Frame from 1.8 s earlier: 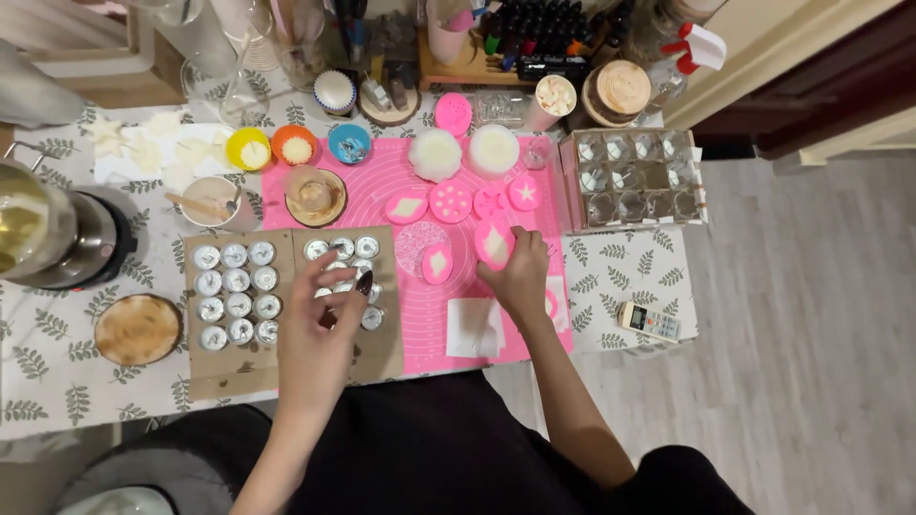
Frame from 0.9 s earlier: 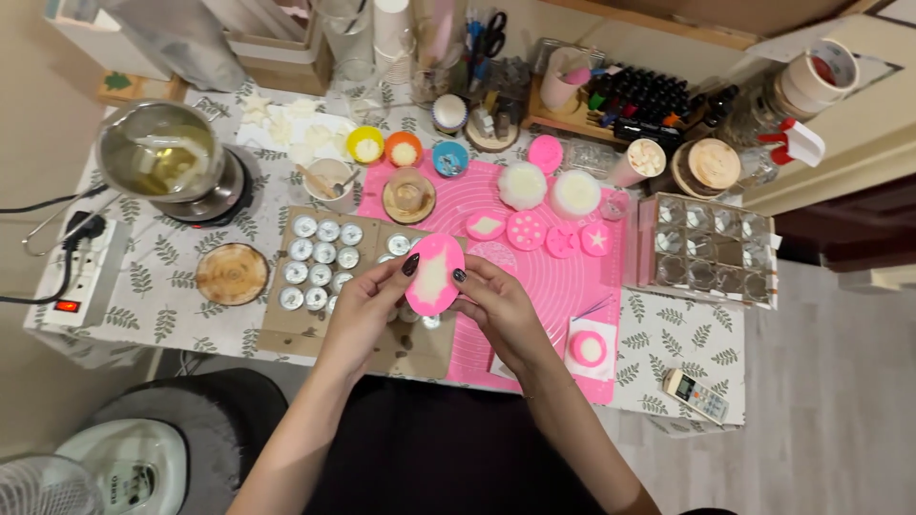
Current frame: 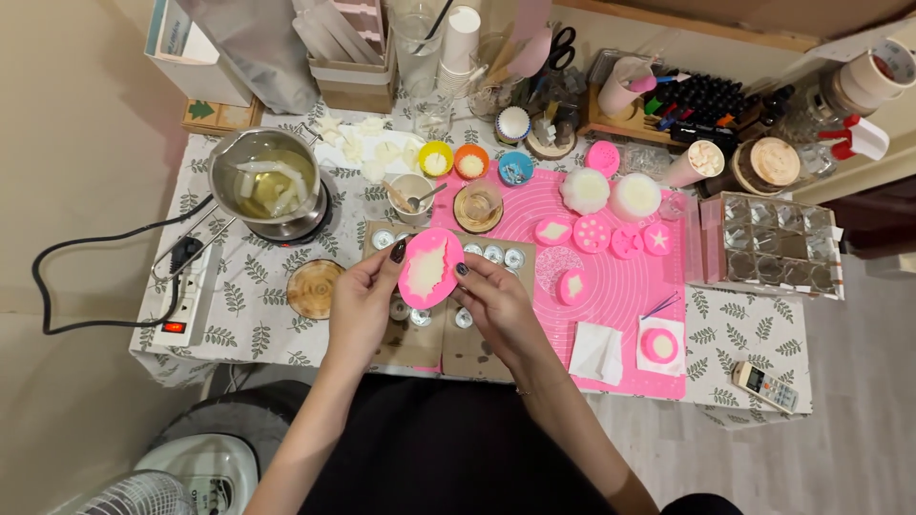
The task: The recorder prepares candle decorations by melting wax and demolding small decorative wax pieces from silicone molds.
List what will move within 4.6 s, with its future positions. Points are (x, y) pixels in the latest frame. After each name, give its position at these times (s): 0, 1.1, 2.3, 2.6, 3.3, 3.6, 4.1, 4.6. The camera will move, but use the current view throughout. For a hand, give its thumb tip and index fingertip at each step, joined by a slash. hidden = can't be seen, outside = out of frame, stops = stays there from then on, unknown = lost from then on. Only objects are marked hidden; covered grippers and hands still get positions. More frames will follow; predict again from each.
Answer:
large oval pink silicone mold: (429, 267) (455, 260) (466, 232) (473, 245) (474, 275) (476, 279) (476, 284) (476, 304)
white shell-shaped wax piece: (426, 269) (455, 261) (469, 234) (476, 245) (477, 273) (480, 276) (478, 281) (480, 302)
left hand: (399, 258)/(407, 244) (415, 236)/(443, 251) (434, 244)/(445, 238) (432, 247)/(445, 231) (456, 253)/(469, 265) (453, 257)/(468, 267) (460, 265)/(469, 272) (467, 273)/(481, 279)
right hand: (464, 270)/(448, 257) (491, 268)/(472, 260) (490, 262)/(474, 243) (502, 270)/(482, 256) (511, 280)/(493, 269) (513, 280)/(490, 270) (521, 271)/(498, 270) (515, 281)/(497, 282)

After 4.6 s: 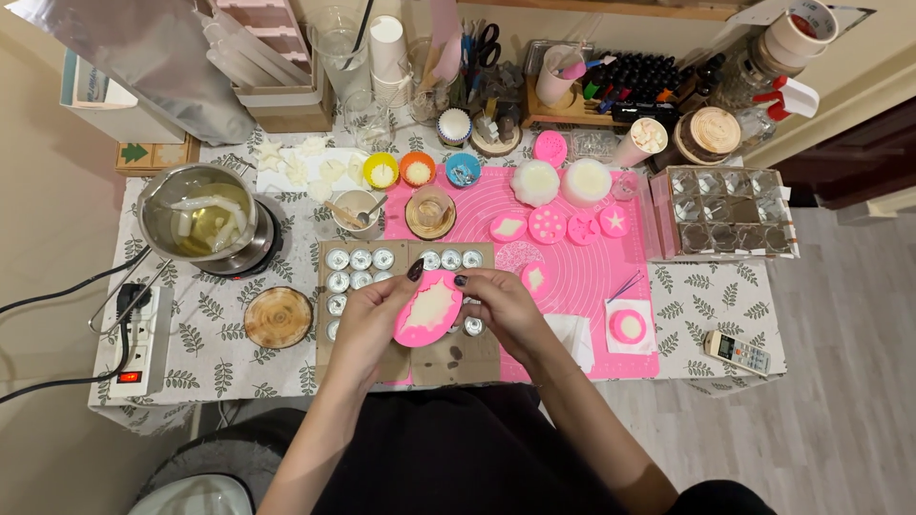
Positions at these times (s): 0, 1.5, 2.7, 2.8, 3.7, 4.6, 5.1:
large oval pink silicone mold: (428, 308) (442, 310) (432, 308) (428, 308) (435, 305) (374, 283) (341, 280)
white shell-shaped wax piece: (431, 305) (443, 310) (434, 306) (431, 307) (437, 305) (374, 279) (343, 276)
left hand: (412, 278)/(431, 282) (431, 285)/(443, 292) (419, 281)/(427, 283) (415, 283)/(423, 285) (424, 279)/(433, 284) (360, 263)/(370, 268) (315, 264)/(326, 262)
right hand: (464, 279)/(448, 282) (472, 283)/(461, 286) (455, 282)/(442, 280) (452, 283)/(441, 282) (457, 283)/(447, 284) (439, 151)/(430, 146) (425, 132)/(420, 135)

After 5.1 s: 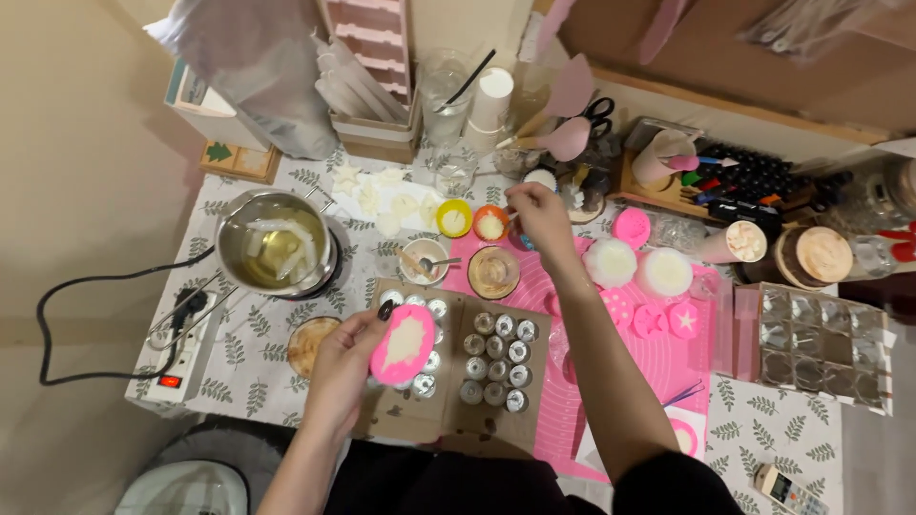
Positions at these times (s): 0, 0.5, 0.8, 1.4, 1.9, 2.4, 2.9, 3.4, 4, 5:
large oval pink silicone mold: (402, 345) (444, 329) (461, 340) (471, 332) (470, 332) (466, 334) (464, 330) (465, 329) (478, 341) (422, 326)
white shell-shaped wax piece: (405, 340) (444, 325) (463, 337) (473, 332) (471, 331) (465, 327) (462, 323) (472, 327) (493, 337) (539, 284)
left hand: (381, 324)/(390, 320) (412, 320)/(431, 312) (427, 336)/(435, 325) (439, 344)/(458, 338) (437, 346)/(454, 345) (429, 341)/(452, 341) (430, 335)/(452, 334) (433, 336)/(449, 330) (461, 356)/(457, 338) (396, 344)/(408, 333)
right hand: (514, 197)/(505, 197) (471, 343)/(460, 304) (487, 363)/(478, 312) (495, 373)/(491, 311) (494, 375)/(497, 313) (486, 379)/(482, 319) (483, 370)/(481, 327) (488, 378)/(496, 327) (483, 365)/(497, 331) (559, 278)/(531, 276)

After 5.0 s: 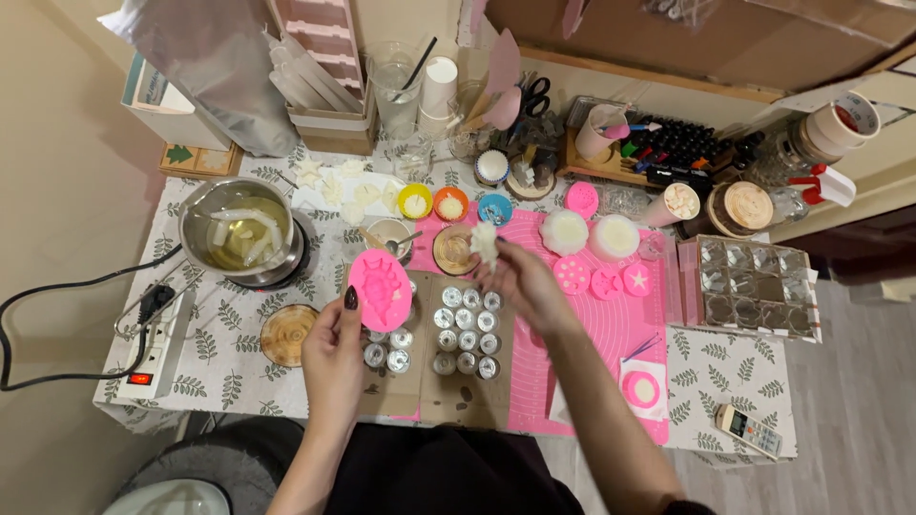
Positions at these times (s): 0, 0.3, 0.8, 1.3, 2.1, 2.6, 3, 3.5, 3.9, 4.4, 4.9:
large oval pink silicone mold: (379, 289) (360, 287) (347, 274) (355, 267) (420, 272) (432, 277) (387, 306) (352, 261) (357, 229) (363, 223) (340, 234)
white shell-shaped wax piece: (485, 245) (468, 228) (449, 210) (445, 202) stops
left hand: (354, 305)/(366, 299) (331, 302)/(350, 301) (319, 290)/(334, 285) (325, 280)/(345, 280) (391, 276)/(403, 272) (403, 276)/(418, 277) (360, 315)/(363, 307) (327, 264)/(334, 265) (334, 228)/(345, 234) (343, 224)/(345, 230) (323, 238)/(324, 241)
right hand: (504, 240)/(479, 241) (473, 187)/(476, 201) (454, 203)/(457, 208) (485, 201)/(480, 197) (449, 300)/(431, 270) (462, 307)/(447, 283) (408, 328)/(401, 308) (367, 281)/(364, 260) (372, 250)/(370, 233) (379, 243)/(384, 232) (434, 190)/(440, 188)

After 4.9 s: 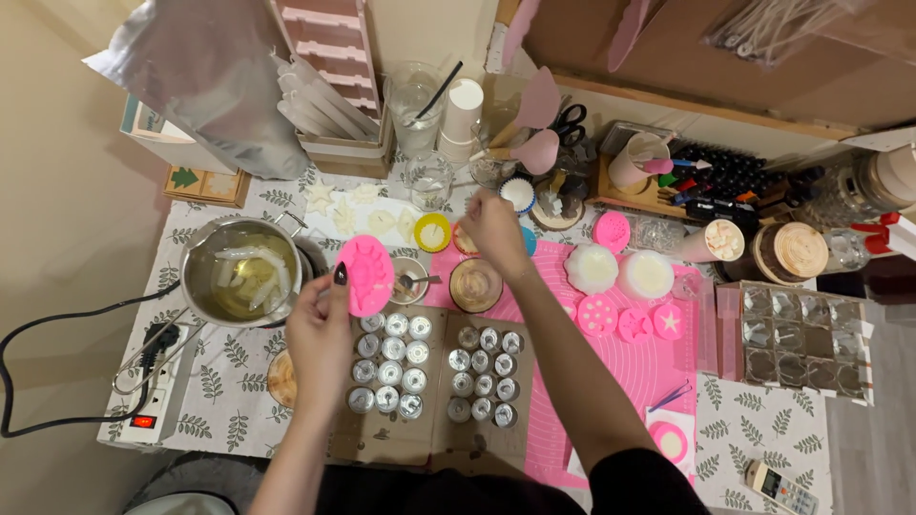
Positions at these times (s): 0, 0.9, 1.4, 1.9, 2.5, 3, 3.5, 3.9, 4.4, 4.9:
large oval pink silicone mold: (364, 275) (411, 255) (389, 251) (392, 254) (400, 256) (428, 258) stops
left hand: (345, 283)/(346, 281) (395, 275)/(393, 263) (372, 271)/(372, 258) (373, 275)/(373, 259) (381, 272)/(388, 257) (406, 266)/(416, 258) (414, 269)/(419, 256) (417, 272)/(415, 254) (411, 273)/(407, 258) (408, 274)/(404, 260)
right hand: (464, 217)/(471, 214) (453, 259)/(444, 253) (490, 235)/(488, 234) (480, 237)/(487, 237) (435, 281)/(428, 248) (460, 280)/(458, 251) (460, 276)/(448, 254) (460, 272)/(448, 252) (455, 286)/(457, 241) (454, 281)/(451, 265)

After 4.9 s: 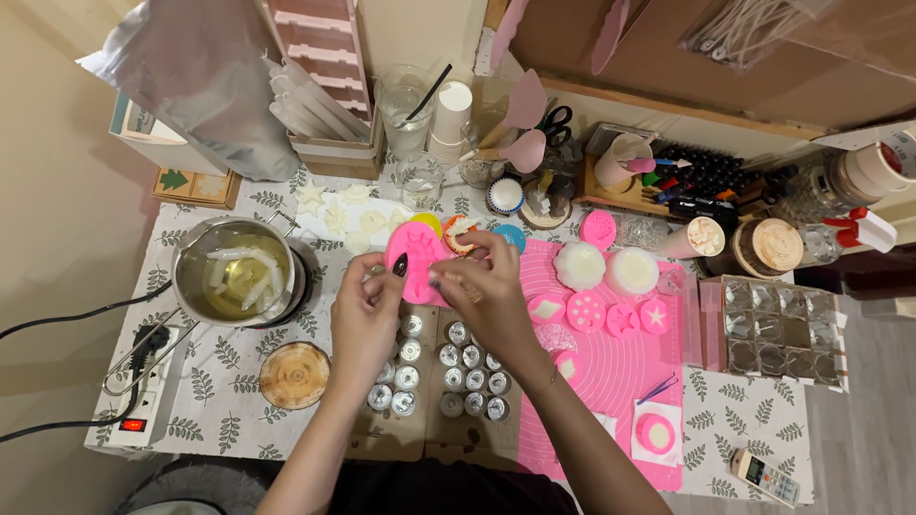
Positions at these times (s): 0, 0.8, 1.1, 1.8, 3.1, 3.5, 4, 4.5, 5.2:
large oval pink silicone mold: (417, 262) (362, 246) (399, 242) (425, 251) (670, 355) (661, 360) stops
round pink starfish mold: (655, 316) (655, 316) (655, 316) (655, 316) (655, 316) (647, 305) (686, 329) (616, 354) (608, 370)
left hand: (396, 276)/(393, 263) (349, 268)/(345, 258) (385, 267)/(383, 250) (394, 262)/(408, 250) (511, 356)/(498, 317) (524, 365)/(507, 321) (556, 372)/(550, 353) (578, 346)/(579, 335) (575, 363)/(571, 339)
right hand: (442, 282)/(438, 266) (477, 228)/(477, 222) (444, 269)/(426, 261) (455, 274)/(442, 264) (653, 343)/(668, 340) (631, 324)/(662, 296) (656, 332)/(706, 308) (612, 379)/(622, 326) (613, 373)/(618, 340)

